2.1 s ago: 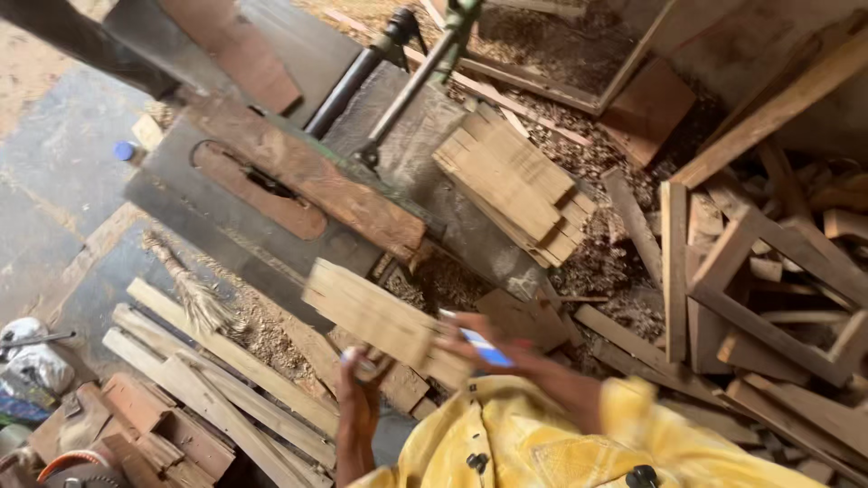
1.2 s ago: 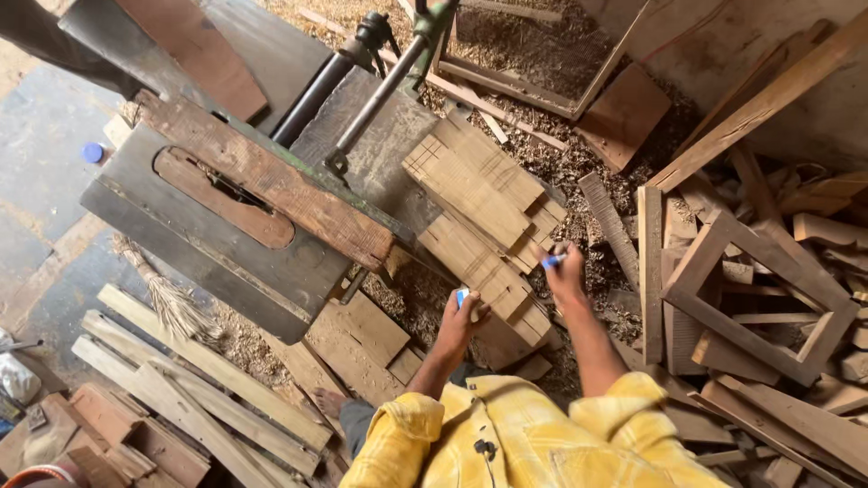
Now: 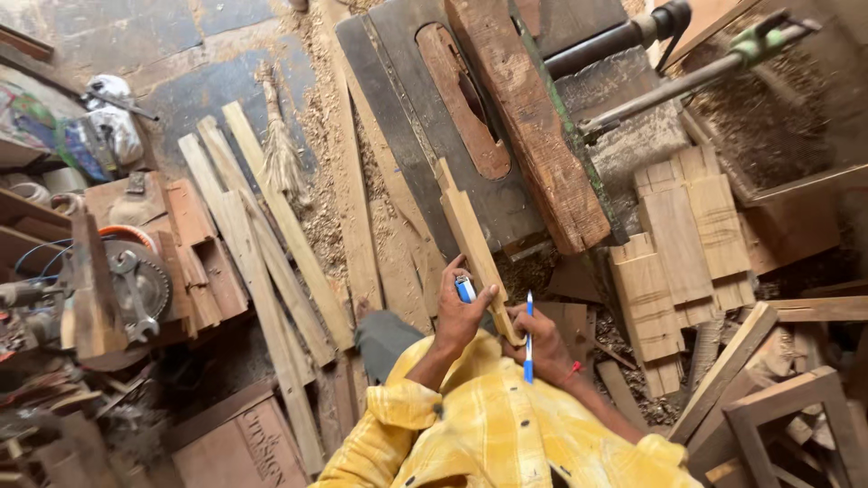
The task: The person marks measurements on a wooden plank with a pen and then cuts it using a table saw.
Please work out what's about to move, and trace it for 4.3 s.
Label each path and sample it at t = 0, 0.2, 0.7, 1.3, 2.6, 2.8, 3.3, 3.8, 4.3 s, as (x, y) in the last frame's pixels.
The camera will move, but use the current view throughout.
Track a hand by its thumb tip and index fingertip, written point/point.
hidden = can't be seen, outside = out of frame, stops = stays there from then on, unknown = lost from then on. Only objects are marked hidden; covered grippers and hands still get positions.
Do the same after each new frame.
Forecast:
light wooden plank with tenon ends: (476, 249) (463, 247) (470, 238) (475, 249) (463, 289) (450, 284) (451, 270) (453, 271) (478, 265)
blue and white pen: (529, 339) (530, 327) (504, 287) (550, 283) (532, 292) (530, 292) (540, 287) (531, 311) (540, 294)
small blue and white tape measure: (465, 289) (458, 292) (462, 285) (430, 315) (424, 285) (413, 290) (404, 284) (401, 272) (459, 264)
left hand: (491, 288)/(468, 273) (482, 283)/(459, 271) (485, 294)/(461, 272) (451, 309)/(435, 321) (406, 270)/(416, 256) (389, 272)/(398, 278) (390, 270)/(396, 277) (407, 259)/(415, 266) (473, 249)/(470, 248)
right hand: (500, 342)/(518, 333) (502, 353)/(515, 330) (476, 288)/(469, 268) (518, 276)/(511, 273) (501, 295)/(473, 297) (500, 290)/(479, 288) (508, 285)/(476, 305) (508, 295)/(488, 284) (507, 283)/(486, 301)

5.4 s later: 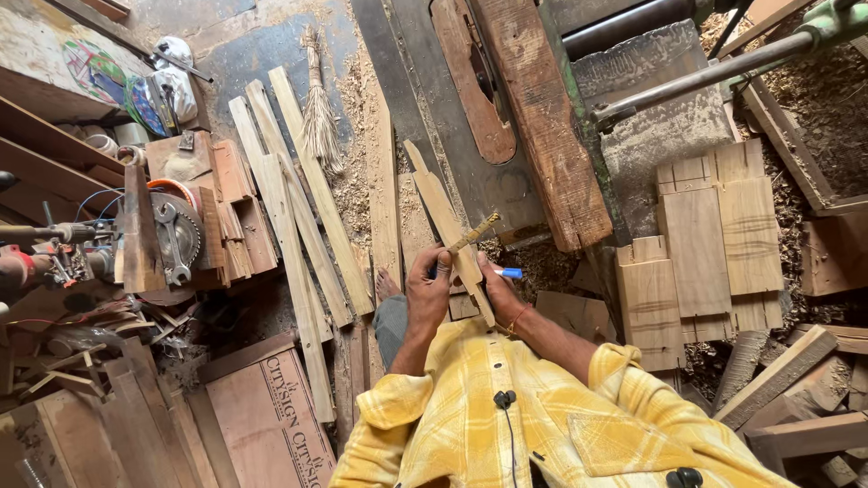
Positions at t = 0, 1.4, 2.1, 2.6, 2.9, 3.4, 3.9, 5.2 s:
light wooden plank with tenon ends: (450, 233) (448, 229) (448, 225) (445, 232) (446, 226) (445, 216) (443, 214) (448, 220)
blue and white pen: (506, 272) (486, 293) (491, 281) (449, 209) (452, 212) (467, 209) (468, 210) (483, 182)
small blue and white tape measure: (435, 268) (428, 263) (383, 211) (395, 208) (400, 204) (417, 188) stops
left hand: (447, 259)/(454, 260) (437, 247)/(452, 254) (381, 215)/(397, 195) (397, 208)/(402, 199) (409, 195)/(411, 193) (428, 179)/(424, 183) (430, 176)/(429, 175) (432, 180)/(430, 176)
right hand: (484, 255)/(462, 269) (480, 306)/(476, 248) (464, 299)/(482, 240) (420, 224)/(439, 165) (427, 224)/(449, 162) (432, 221)/(458, 166) (441, 215)/(459, 174) (446, 180)/(446, 172)

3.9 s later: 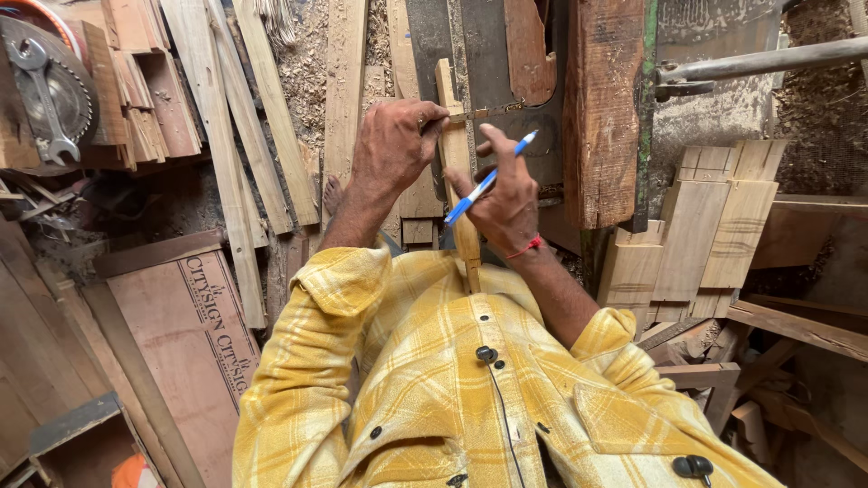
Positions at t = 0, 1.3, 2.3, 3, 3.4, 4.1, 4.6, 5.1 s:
blue and white pen: (490, 179) (517, 148) (518, 141) (520, 139) (522, 137) (521, 135) (524, 140) (532, 145)
small blue and white tape measure: (427, 126) (427, 129) (426, 127) (426, 126) (428, 124) (427, 122) (428, 126) (407, 131)
left hand: (446, 119)/(444, 116) (446, 124)/(442, 116) (447, 122)/(444, 116) (446, 123)/(443, 117) (445, 121)/(443, 117) (443, 115)/(444, 114) (452, 120)/(449, 119) (423, 119)/(424, 115)
right hand: (454, 177)/(488, 130) (471, 133)/(473, 122) (470, 130)/(470, 120) (472, 129)/(472, 120) (472, 124)/(472, 117) (475, 128)/(472, 119) (473, 134)/(474, 124) (482, 131)/(483, 116)

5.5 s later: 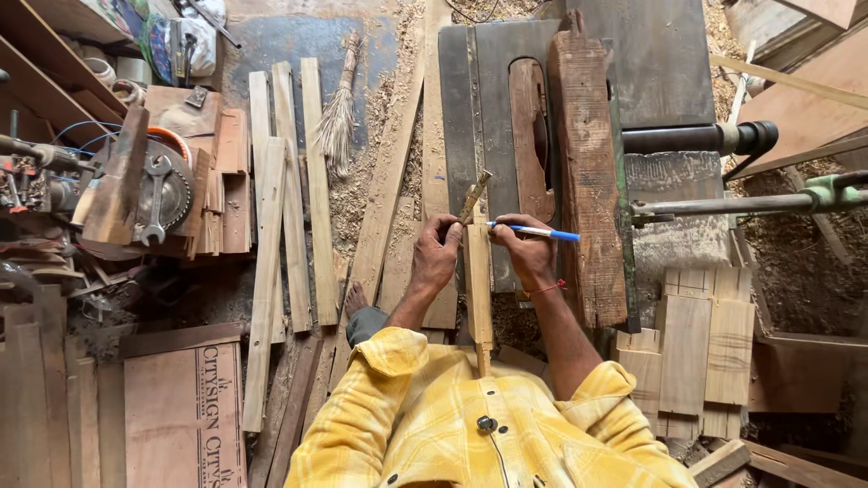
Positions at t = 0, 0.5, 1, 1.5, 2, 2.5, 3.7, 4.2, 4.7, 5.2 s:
light wooden plank with tenon ends: (479, 282) (479, 282) (479, 282) (479, 282) (479, 282) (479, 282) (479, 282) (479, 282) (452, 285) (502, 298)
blue and white pen: (534, 230) (535, 231) (538, 240) (535, 235) (534, 238) (534, 239) (600, 289) (655, 360) (703, 359) (709, 353)
small blue and white tape measure: (449, 232) (450, 234) (453, 245) (450, 238) (449, 237) (449, 238) (465, 251) (628, 350) (691, 373) (696, 384)
left hand: (458, 227)/(459, 225) (460, 230)/(460, 227) (464, 237)/(465, 235) (461, 236)/(461, 235) (461, 230)/(461, 229) (461, 232)/(461, 229) (482, 248)/(483, 242) (617, 343)/(617, 303) (475, 324)/(437, 301) (487, 331)/(458, 316)
right hand: (498, 228)/(498, 219) (497, 229)/(496, 224) (499, 238)/(500, 235) (495, 237)/(495, 232) (494, 236)/(495, 230) (494, 236)/(494, 232) (572, 280)/(555, 270) (614, 347)/(626, 328) (673, 361)/(730, 365) (521, 377)/(516, 351)

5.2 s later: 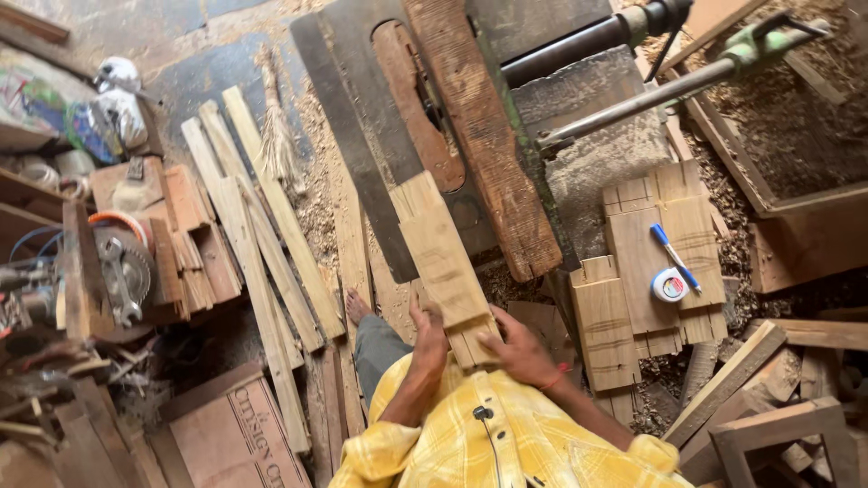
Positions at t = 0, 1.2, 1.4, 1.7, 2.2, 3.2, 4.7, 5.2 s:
light wooden plank with tenon ends: (443, 268) (488, 218) (481, 216) (479, 209) (460, 181) (460, 175) (415, 288) (415, 274)
left hand: (428, 308)/(412, 298) (507, 253)/(474, 222) (504, 245)/(468, 220) (501, 243)/(468, 210) (482, 237)/(464, 202) (480, 241)/(472, 209) (389, 289)/(433, 281) (393, 280)/(432, 274)
right hand: (476, 340)/(473, 314) (601, 158)/(621, 134) (766, 24)/outside (699, 27)/outside (471, 230)/(473, 191) (462, 213)/(468, 178) (447, 363)/(448, 320) (445, 352)/(449, 305)

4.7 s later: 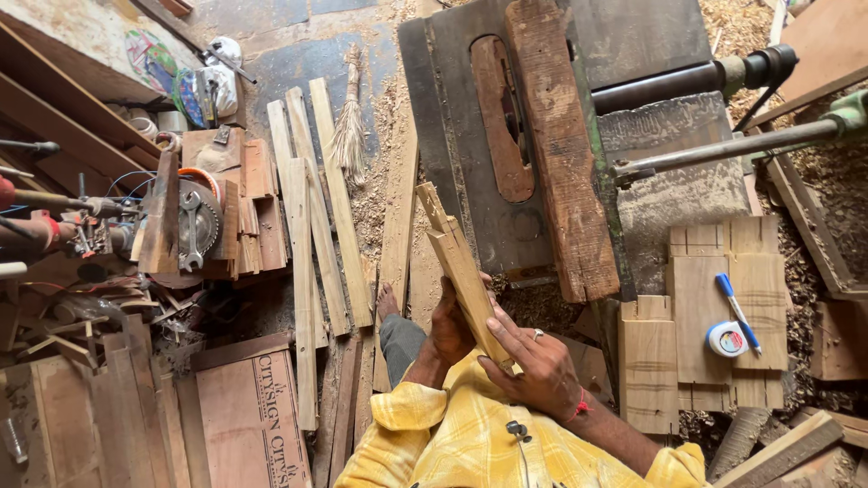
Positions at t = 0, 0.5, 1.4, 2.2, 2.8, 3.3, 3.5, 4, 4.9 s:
light wooden plank with tenon ends: (468, 281) (469, 269) (468, 262) (474, 232) stops
left hand: (441, 278)/(484, 279) (444, 272)/(481, 274) (461, 265)/(433, 253) (594, 260)/(568, 236) (599, 260)/(577, 246) (604, 272)/(581, 251) (606, 275)/(582, 254) (606, 276)/(580, 254) (605, 269)/(584, 246)
right hand: (483, 361)/(495, 318) (483, 350)/(497, 305) (489, 299)/(500, 267) outside outside (633, 251)/(625, 260) (635, 247)/(628, 256) (633, 246)/(628, 255) (631, 248)/(635, 237)

